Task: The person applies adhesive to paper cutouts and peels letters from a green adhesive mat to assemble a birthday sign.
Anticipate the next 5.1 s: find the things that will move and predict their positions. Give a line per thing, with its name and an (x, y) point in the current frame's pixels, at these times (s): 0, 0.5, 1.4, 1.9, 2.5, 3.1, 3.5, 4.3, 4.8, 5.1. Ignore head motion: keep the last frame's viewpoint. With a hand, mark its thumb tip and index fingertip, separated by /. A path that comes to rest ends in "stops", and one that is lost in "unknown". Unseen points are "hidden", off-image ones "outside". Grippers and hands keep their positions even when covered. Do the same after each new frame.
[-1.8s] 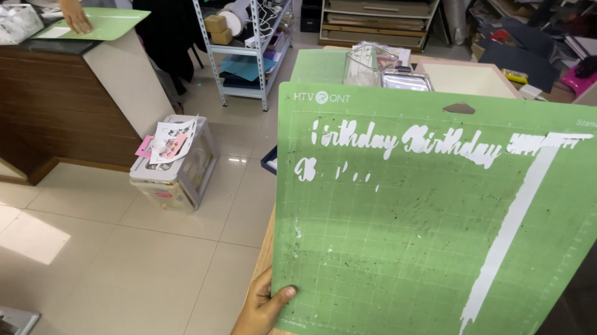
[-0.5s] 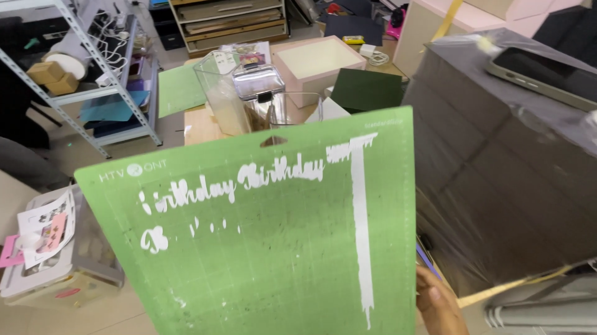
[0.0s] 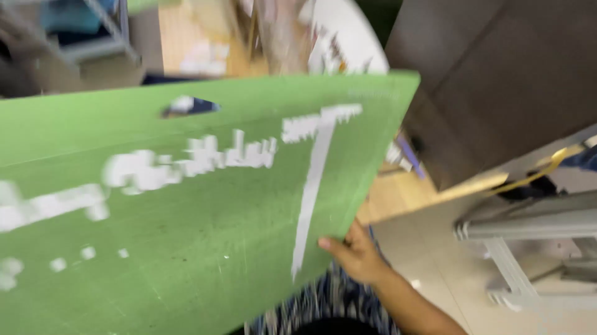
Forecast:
green cutting mat: (187, 209) (209, 311) (271, 300) (264, 259) (242, 278) (248, 264) (261, 256) (291, 210) (298, 196) (299, 198)
plain pink word cutout: hidden (275, 230) (271, 232) (289, 220) (282, 151) (296, 165) stops
red tweezers: hidden (339, 192) (339, 192) (339, 192) (339, 192) (339, 192) (339, 192) (399, 200) (358, 215) (361, 224)
right hand: (322, 241)/(324, 212) (312, 285)/(299, 282) (293, 243)/(287, 235) (313, 229)/(312, 228) (312, 143)/(312, 149) (319, 156)/(317, 156) (318, 162)/(316, 159) (410, 202)/(394, 194) (357, 218)/(361, 205) (363, 226)/(366, 213)

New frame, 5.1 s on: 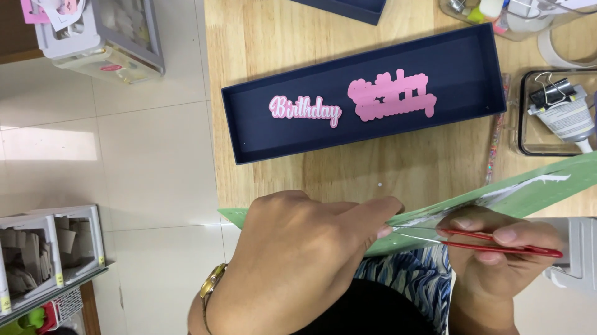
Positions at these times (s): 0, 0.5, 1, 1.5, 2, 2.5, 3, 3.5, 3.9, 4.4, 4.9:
left hand: (370, 218)/(379, 223) (354, 227)/(389, 228) (342, 223)/(379, 233) (330, 234)/(377, 227) (323, 244)/(385, 226) (333, 252)/(388, 226) (330, 243)/(386, 217) (339, 248)/(391, 216) (340, 248)/(389, 216) (338, 237)/(385, 216) (337, 246)/(384, 219)
right hand: (488, 253)/(503, 235) (495, 258)/(506, 236) (501, 261)/(506, 238) (483, 260)/(497, 242) (490, 256)/(494, 231) (492, 253)/(494, 229) (488, 253)/(492, 229) (481, 248)/(485, 223) stops

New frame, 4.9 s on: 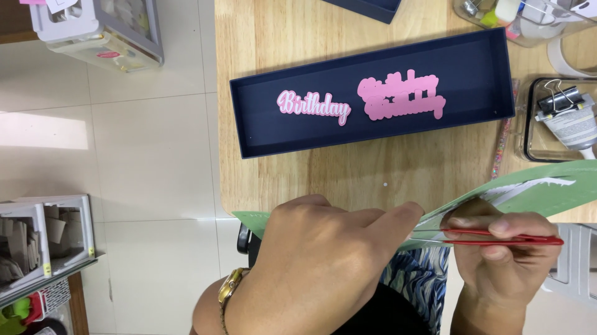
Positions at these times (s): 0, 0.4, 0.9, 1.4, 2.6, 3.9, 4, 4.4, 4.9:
green cutting mat: (431, 223) (430, 222) (426, 221) (424, 222) (365, 224) (412, 242) (408, 244) (401, 254) (393, 266)
red tweezers: (485, 237) (481, 230) (483, 234) (481, 240) (517, 200) (464, 163) stops
left hand: (350, 244)/(400, 218) (354, 229)/(396, 217) (347, 234)/(396, 218) (351, 230)/(388, 224) (296, 190)/(304, 186) (358, 234)/(404, 181) (360, 234)/(407, 180) (350, 234)/(403, 184) (349, 244)/(393, 220)
right hand: (490, 250)/(493, 227) (487, 241)/(491, 221) (485, 244)/(490, 225) (477, 256)/(480, 230) (509, 190)/(508, 187) (406, 226)/(402, 238) (409, 221)/(403, 234) (420, 230)/(401, 239) (411, 247)/(406, 256)

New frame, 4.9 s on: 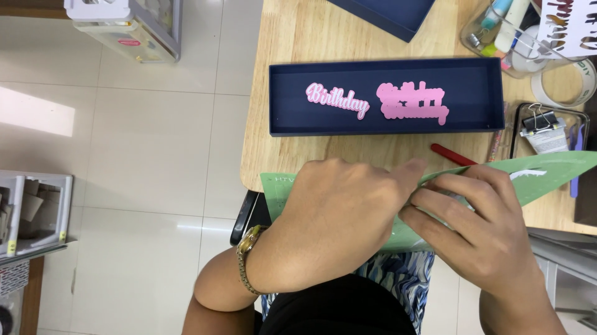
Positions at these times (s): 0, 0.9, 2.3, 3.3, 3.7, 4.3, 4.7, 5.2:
green cutting mat: (401, 209) (407, 195) (408, 190) (404, 194) (399, 190) stops
left hand: (366, 190)/(404, 173) (382, 184)/(413, 169) (375, 171)/(415, 150) (367, 169)/(387, 170) (364, 174)/(394, 152) (367, 173)/(395, 150) (367, 175)/(391, 151) (372, 172)/(389, 152)
right hand: (415, 201)/(409, 211) (382, 220)/(408, 208) (416, 180)/(410, 185) (412, 189)/(415, 192) (386, 184)/(392, 189) (392, 187)/(391, 197) (394, 184)/(391, 192) (388, 187)/(388, 194)

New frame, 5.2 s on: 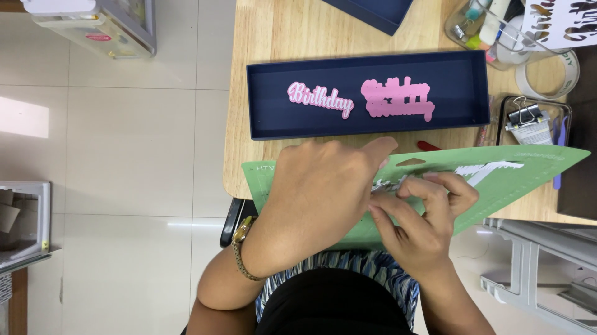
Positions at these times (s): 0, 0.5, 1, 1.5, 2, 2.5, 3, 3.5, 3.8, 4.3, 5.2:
green cutting mat: (384, 200) (385, 199) (385, 200) (387, 202) (388, 202) (390, 202) (390, 201) (389, 197) (390, 196) (386, 197) (383, 188)
left hand: (358, 179)/(374, 158) (349, 177)/(368, 167) (345, 179)/(369, 165) (348, 177)/(371, 165) (351, 183)/(372, 167) (356, 179)/(382, 158) (355, 182)/(383, 157) (360, 177)/(377, 164) (355, 183)/(376, 168) (353, 181)/(374, 165) (250, 84)/(267, 62)
right hand: (375, 193)/(376, 199) (380, 188)/(375, 197) (379, 186)/(380, 198) (374, 187)/(382, 194) (376, 185)/(381, 199) (383, 187)/(388, 201) (394, 188)/(380, 199) (388, 187)/(384, 197) (393, 193)/(388, 202) (382, 193)/(379, 211) (353, 204)/(358, 183)

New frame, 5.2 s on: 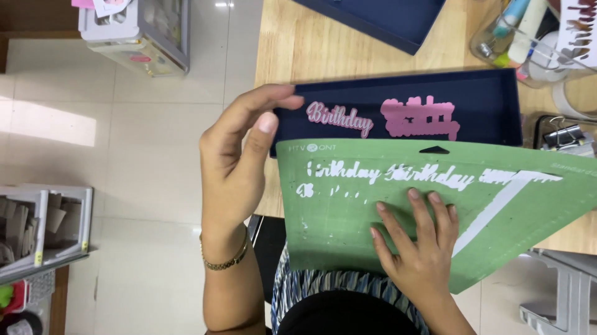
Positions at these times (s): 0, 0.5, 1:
left hand: (271, 115)/(288, 93) (303, 194)/(309, 174) (304, 190)/(303, 189)

